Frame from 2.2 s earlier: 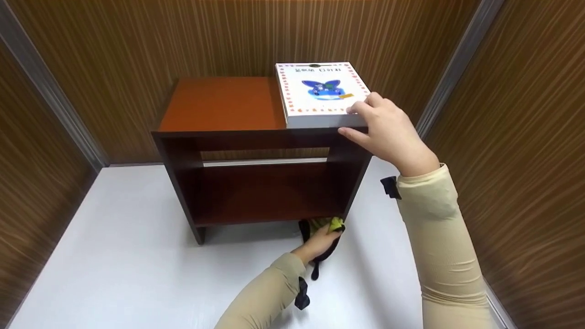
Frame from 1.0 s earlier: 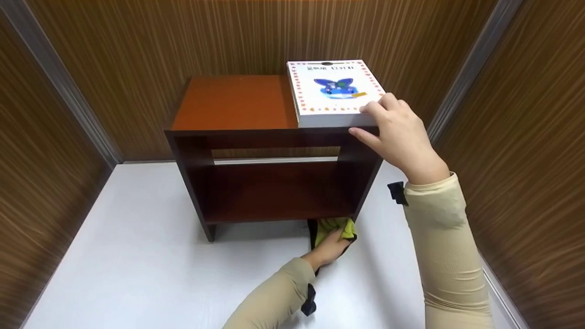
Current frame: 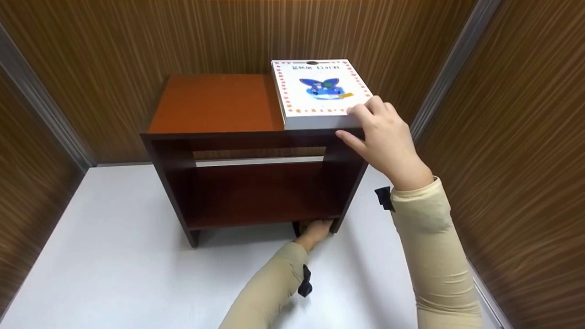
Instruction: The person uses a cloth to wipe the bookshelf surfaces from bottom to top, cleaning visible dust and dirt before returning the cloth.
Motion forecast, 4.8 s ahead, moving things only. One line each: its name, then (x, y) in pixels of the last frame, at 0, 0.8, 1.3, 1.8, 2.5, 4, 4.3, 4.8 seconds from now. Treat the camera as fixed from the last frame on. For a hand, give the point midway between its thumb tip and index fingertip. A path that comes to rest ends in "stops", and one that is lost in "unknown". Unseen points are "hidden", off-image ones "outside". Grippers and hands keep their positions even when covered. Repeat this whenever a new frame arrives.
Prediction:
green cloth with black trim: (318, 228) (317, 227) (319, 227) (321, 227) (319, 228) (221, 209) stops
left hand: (340, 218) (340, 221) (340, 215) (341, 223) (340, 223) (247, 217) (246, 209) (244, 204)

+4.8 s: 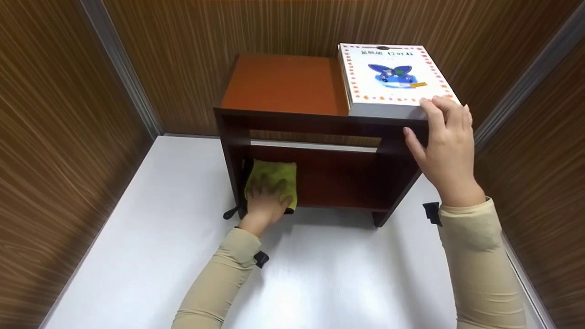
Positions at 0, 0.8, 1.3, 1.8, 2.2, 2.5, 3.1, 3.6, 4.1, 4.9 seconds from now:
green cloth with black trim: (271, 185) (273, 163) (273, 160) (272, 173) (271, 187) (270, 192) (286, 187) (284, 166) (277, 164) (272, 183)
left hand: (293, 186) (293, 163) (293, 163) (293, 175) (293, 190) (294, 196) (319, 200) (318, 175) (310, 171) (304, 192)

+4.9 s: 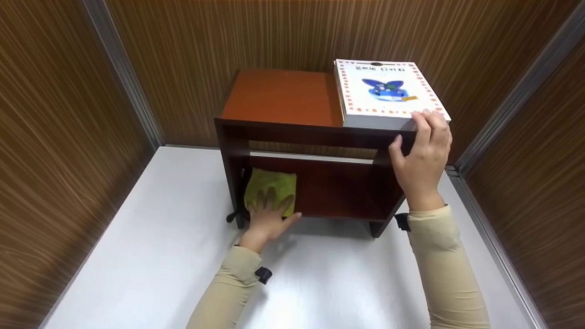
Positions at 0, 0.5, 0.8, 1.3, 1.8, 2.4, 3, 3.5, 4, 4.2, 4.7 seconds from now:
green cloth with black trim: (271, 192) (271, 180) (271, 173) (273, 177) (289, 195) (289, 182) (288, 178) (290, 191) (303, 204) (306, 202) (311, 191)
left hand: (302, 201) (299, 186) (298, 177) (303, 186) (323, 205) (319, 189) (319, 185) (321, 200) (322, 211) (325, 210) (332, 199)

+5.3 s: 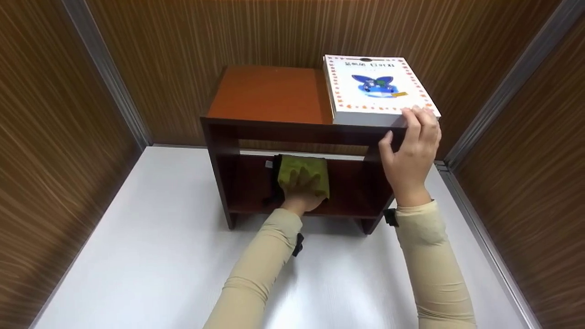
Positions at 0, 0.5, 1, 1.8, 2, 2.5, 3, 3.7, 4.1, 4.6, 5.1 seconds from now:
green cloth with black trim: (303, 176) (305, 182) (312, 194) (316, 180) (316, 180) (326, 200) (333, 194) (342, 179) (347, 184) (352, 198) (349, 183)
left hand: (328, 181) (330, 189) (338, 200) (341, 184) (340, 188) (353, 220) (363, 214) (369, 194) (376, 199) (381, 212) (375, 197)

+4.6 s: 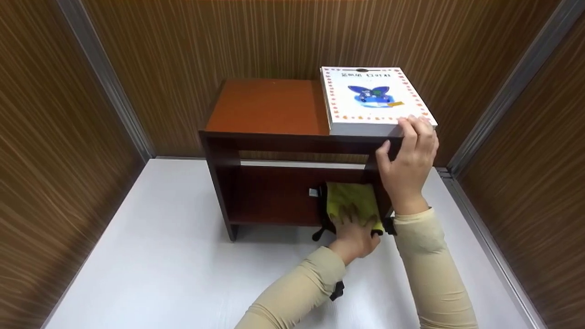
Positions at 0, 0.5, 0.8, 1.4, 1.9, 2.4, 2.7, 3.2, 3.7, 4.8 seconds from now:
green cloth with black trim: (353, 207) (349, 193) (348, 190) (348, 204) (348, 201) (347, 188) (346, 187) (343, 194) (340, 207) (330, 181)
left hand: (383, 222) (377, 206) (375, 203) (376, 220) (376, 217) (372, 202) (371, 200) (368, 210) (365, 222) (353, 193)

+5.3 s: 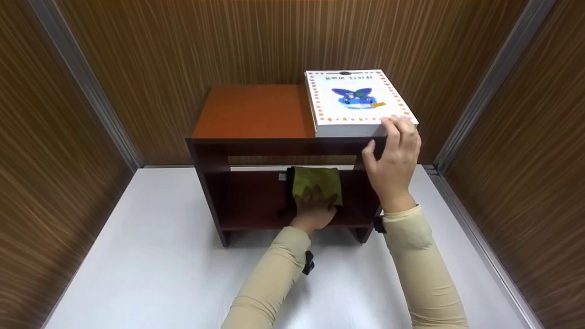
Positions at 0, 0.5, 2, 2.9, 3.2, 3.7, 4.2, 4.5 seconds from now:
green cloth with black trim: (316, 186) hidden (298, 184) (292, 188) (288, 193) (282, 208) (280, 207) (276, 200)

